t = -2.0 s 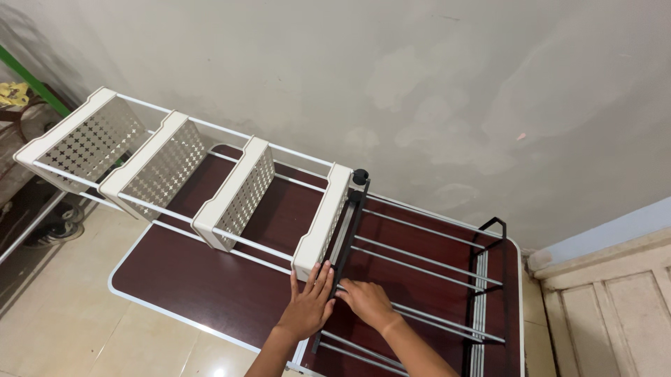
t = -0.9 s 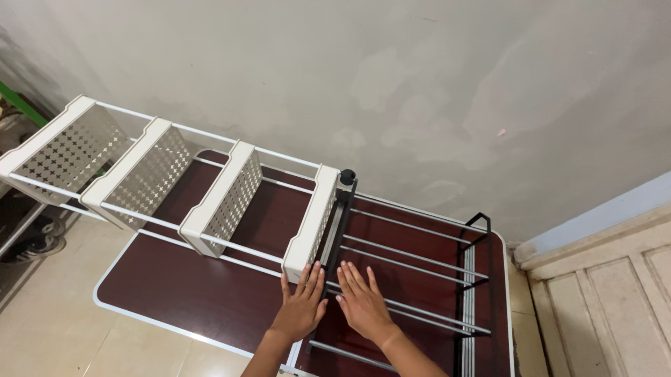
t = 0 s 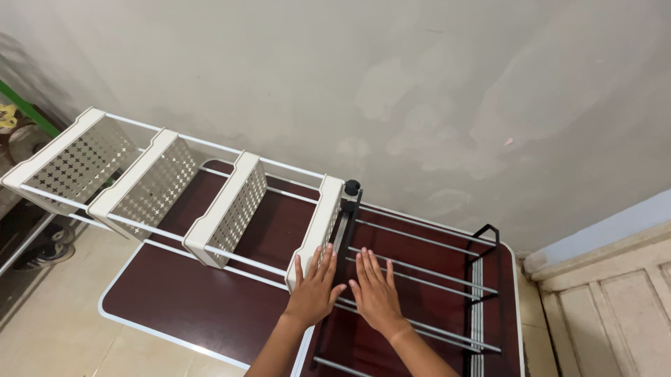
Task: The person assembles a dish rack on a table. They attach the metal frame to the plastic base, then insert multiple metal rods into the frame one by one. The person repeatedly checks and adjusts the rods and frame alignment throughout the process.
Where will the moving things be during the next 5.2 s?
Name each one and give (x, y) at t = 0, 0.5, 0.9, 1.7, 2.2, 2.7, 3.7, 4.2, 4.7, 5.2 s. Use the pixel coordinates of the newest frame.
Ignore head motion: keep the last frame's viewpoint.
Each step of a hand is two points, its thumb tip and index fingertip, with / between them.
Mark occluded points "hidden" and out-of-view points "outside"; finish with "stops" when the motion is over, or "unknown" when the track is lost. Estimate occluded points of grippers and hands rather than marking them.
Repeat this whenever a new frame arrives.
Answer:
silver metal rod: (423, 270) (423, 270) (423, 270) (423, 270) (423, 270) (423, 270) (423, 270) (423, 270) (428, 221) (429, 223)
left hand: (343, 285)/(333, 252) (344, 264)/(332, 237) (346, 260)/(334, 235) (345, 260)/(333, 235) (343, 260)/(334, 235) (345, 259)/(335, 235) (348, 236)/(335, 210) (355, 221)/(344, 195) (355, 225)/(346, 202) (356, 223)/(347, 202)
right hand: (351, 281)/(360, 254) (353, 268)/(356, 244) (349, 262)/(347, 239) (347, 261)/(345, 238) (345, 261)/(344, 240) (346, 258)/(346, 241) (354, 237)/(359, 216) (359, 224)/(366, 206) (357, 217)/(361, 205) (357, 217)/(360, 205)

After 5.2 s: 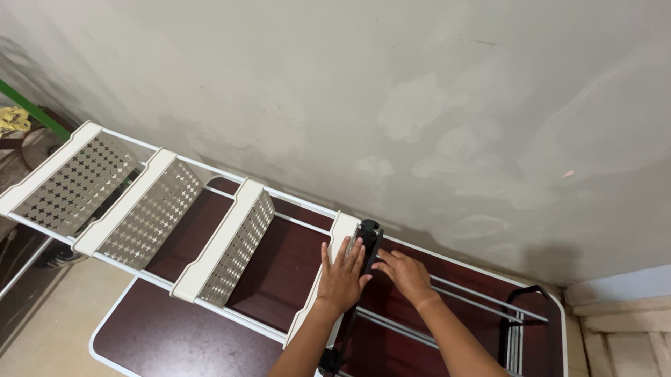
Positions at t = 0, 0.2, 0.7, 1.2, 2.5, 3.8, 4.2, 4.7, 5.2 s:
left hand: (371, 275)/(362, 246) (371, 274)/(362, 245) (371, 274)/(361, 246) (370, 274)/(362, 246) (370, 275)/(360, 246) (401, 294)/(401, 261) (435, 315)/(440, 282) (479, 337)/(485, 304) (505, 336)/(520, 312)
right hand: (373, 268)/(377, 250) (373, 268)/(377, 250) (371, 267)/(381, 246) (371, 268)/(384, 254) (373, 268)/(379, 247) (438, 308)/(459, 284) (470, 329)/(494, 307) (512, 351)/(541, 334) (527, 357)/(552, 340)

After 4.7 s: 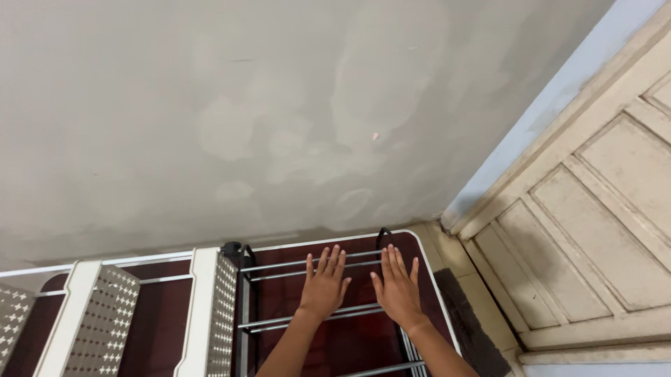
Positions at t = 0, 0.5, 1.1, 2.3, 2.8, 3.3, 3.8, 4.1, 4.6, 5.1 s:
silver metal rod: (310, 262) (310, 262) (315, 264) (311, 265) (311, 259) (311, 254) (312, 273) (312, 271) (311, 250) (334, 217)
left hand: (349, 279)/(342, 252) (370, 267)/(371, 243) (374, 262)/(389, 243) (374, 259)/(382, 249) (376, 260)/(379, 257) (376, 257)/(383, 252) (377, 262)/(383, 252) (377, 261)/(384, 253) (367, 265)/(369, 257) (380, 261)/(390, 240)
right hand: (373, 275)/(386, 251) (389, 273)/(399, 251) (396, 279)/(398, 256) (396, 277)/(398, 254) (397, 277)/(398, 253) (398, 278)/(399, 254) (398, 277)/(399, 254) (398, 278)/(399, 253) (400, 278)/(402, 256) (391, 271)/(393, 257)

